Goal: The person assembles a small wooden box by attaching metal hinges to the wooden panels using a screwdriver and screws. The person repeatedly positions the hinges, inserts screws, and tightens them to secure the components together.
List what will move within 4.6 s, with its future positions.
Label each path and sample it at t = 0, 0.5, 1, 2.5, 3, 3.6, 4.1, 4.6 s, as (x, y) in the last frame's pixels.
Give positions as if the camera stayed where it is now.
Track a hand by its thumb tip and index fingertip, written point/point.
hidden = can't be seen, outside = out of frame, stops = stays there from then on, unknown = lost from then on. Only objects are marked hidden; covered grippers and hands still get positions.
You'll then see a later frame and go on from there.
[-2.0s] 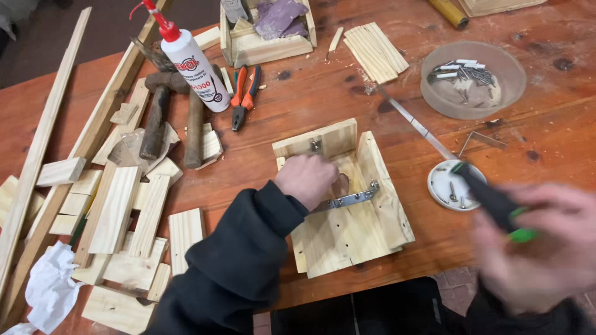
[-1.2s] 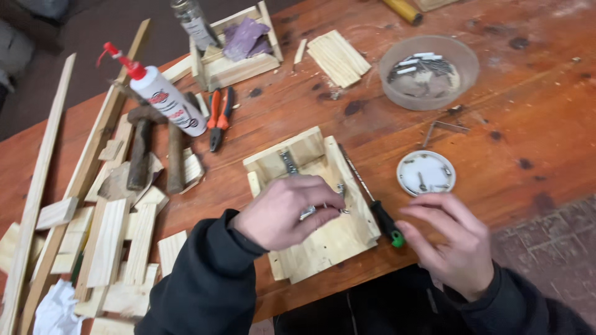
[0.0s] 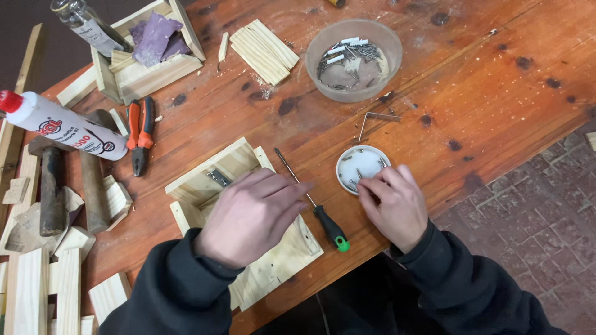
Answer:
screwdriver with black and green handle: (318, 209) (318, 212) (336, 168) (207, 153) (178, 160) (180, 156) (171, 161) (173, 160)
partly assembled wooden box: (256, 233) (256, 233) (256, 233) (245, 229) stops
small wooden panel with metal bracket: (211, 173) (211, 173) (211, 173) (198, 178) (184, 182) (97, 203) stops
left hand: (306, 202)/(307, 194) (226, 224)/(230, 211) (161, 166)/(163, 160) (189, 184)/(200, 171) (168, 173)/(180, 162) (180, 169)/(185, 137) (194, 173)/(174, 145) (191, 168)/(173, 145)
right hand: (359, 185)/(361, 183) (324, 262)/(322, 224) (332, 186)/(342, 168) (169, 141)/(197, 124) (154, 163)/(125, 116) (130, 133)/(122, 119) (111, 142)/(98, 113) (124, 146)/(110, 121)

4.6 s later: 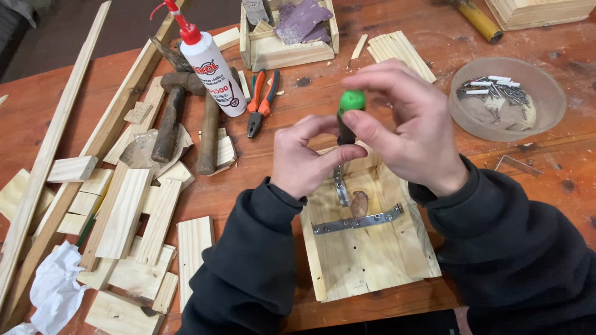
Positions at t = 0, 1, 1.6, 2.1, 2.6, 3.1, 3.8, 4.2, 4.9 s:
screwdriver with black and green handle: (346, 138) (352, 133) (352, 139) (347, 138) (344, 139) (337, 147) (369, 124) (487, 149) (444, 244)
left hand: (364, 151)/(349, 124) (350, 146)/(352, 108) (348, 151)/(354, 120) (349, 151)/(349, 119) (350, 150)/(352, 128) (365, 154)/(358, 143) (364, 153)/(357, 119) (334, 183)/(343, 189) (353, 180)/(345, 190)
right hand: (349, 111)/(346, 84) (364, 99)/(363, 71) (375, 112)/(359, 87) (361, 111)/(356, 81) (350, 130)/(341, 93) (323, 160)/(334, 103) (350, 127)/(362, 92) (501, 175)/(557, 180) (453, 266)/(463, 286)

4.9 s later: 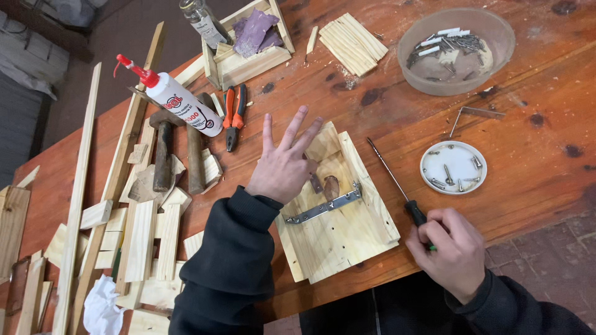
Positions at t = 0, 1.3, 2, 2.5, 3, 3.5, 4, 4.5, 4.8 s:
screwdriver with black and green handle: (411, 206) (416, 202) (416, 202) (416, 202) (416, 202) (416, 202) (413, 209) (370, 248) (366, 246)
partly assembled wooden box: (332, 212) (332, 212) (332, 212) (331, 210) (327, 160) (296, 123) stops
small wooden panel with metal bracket: (315, 149) (315, 149) (309, 147) (304, 135) (259, 141) (289, 178) (294, 190) (277, 191) (277, 191)
small metal screw: hidden (448, 235) (465, 184) hidden hidden hidden hidden hidden hidden
left hand: (311, 167)/(306, 178) (448, 231)/(445, 232) (311, 164)/(303, 121) (298, 146)/(300, 121) (254, 160)/(235, 134) (287, 200)/(272, 176) (288, 213)/(281, 190) (273, 215)/(261, 202) (271, 219)/(264, 207)
right hand: (416, 224)/(427, 241) (447, 241)/(444, 230) (465, 189)/(466, 180) (352, 275)/(349, 275) (350, 217)/(345, 215) (316, 207)/(314, 188) (412, 220)/(409, 196) (367, 259)/(354, 238) (365, 253)/(349, 237)

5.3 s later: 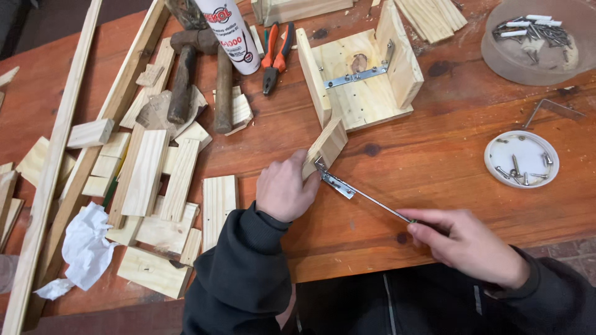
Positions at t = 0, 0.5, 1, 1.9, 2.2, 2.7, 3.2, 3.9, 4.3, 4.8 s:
screwdriver with black and green handle: (413, 222) (414, 219) (400, 208) (413, 219) (419, 212) (420, 212) (421, 210) (420, 212) (421, 212) (425, 210)
right hand: (412, 229)/(394, 213) (411, 228)/(398, 202) (434, 225)/(397, 199) (419, 213)/(406, 234) (424, 223)/(415, 203) (423, 220)/(419, 207) (417, 221)/(422, 183) (422, 215)/(425, 222) (420, 225)/(418, 197) (432, 214)/(423, 203)

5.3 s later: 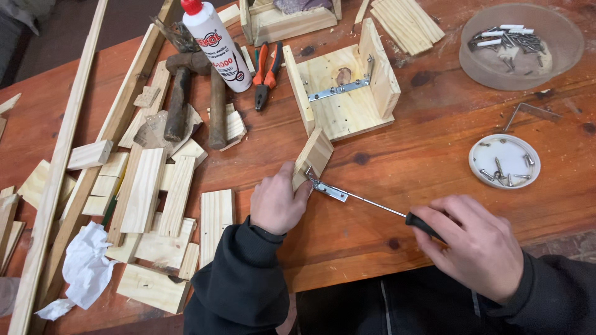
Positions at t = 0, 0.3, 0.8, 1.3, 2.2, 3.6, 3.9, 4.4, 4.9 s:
screwdriver with black and green handle: (410, 218) (412, 217) (410, 215) (439, 201) (462, 185) (462, 185) (466, 189) (480, 192) (443, 220)
small wooden panel with metal bracket: (313, 157) (313, 157) (311, 158) (314, 158) (344, 164) (403, 163) (383, 156) (350, 153) (347, 149)
small metal screw: hidden hidden hidden (311, 178) (352, 187) (492, 170) hidden hidden hidden
left hand: (307, 184)/(294, 180) (308, 183)/(297, 170) (306, 185)/(293, 179) (308, 184)/(299, 177) (335, 190)/(329, 175) (392, 186)/(383, 164) (371, 178)/(363, 157) (344, 174)/(332, 152) (341, 173)/(331, 151)
right hand: (420, 223)/(417, 212) (422, 226)/(421, 214) (418, 223)/(412, 205) (441, 208)/(440, 192) (357, 189)/(365, 193) (505, 170)/(506, 169) (475, 199)/(479, 190) (491, 203)/(477, 178) (452, 225)/(432, 212)

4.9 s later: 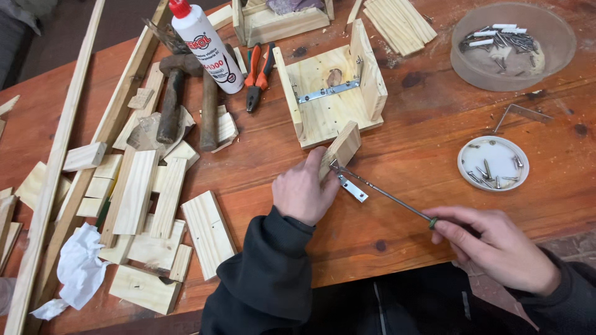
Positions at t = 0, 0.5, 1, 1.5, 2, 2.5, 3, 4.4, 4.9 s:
screwdriver with black and green handle: (433, 222) (433, 220) (431, 200) (434, 204) (444, 214) (445, 224) (454, 208) (457, 219) (458, 217)
right hand: (441, 227)/(423, 215) (435, 221)/(415, 206) (455, 200)/(432, 194) (440, 208)/(434, 192) (454, 209)/(427, 202) (449, 212)/(448, 246) (443, 224)/(459, 200) (458, 228)/(462, 211) (463, 223)/(457, 209)

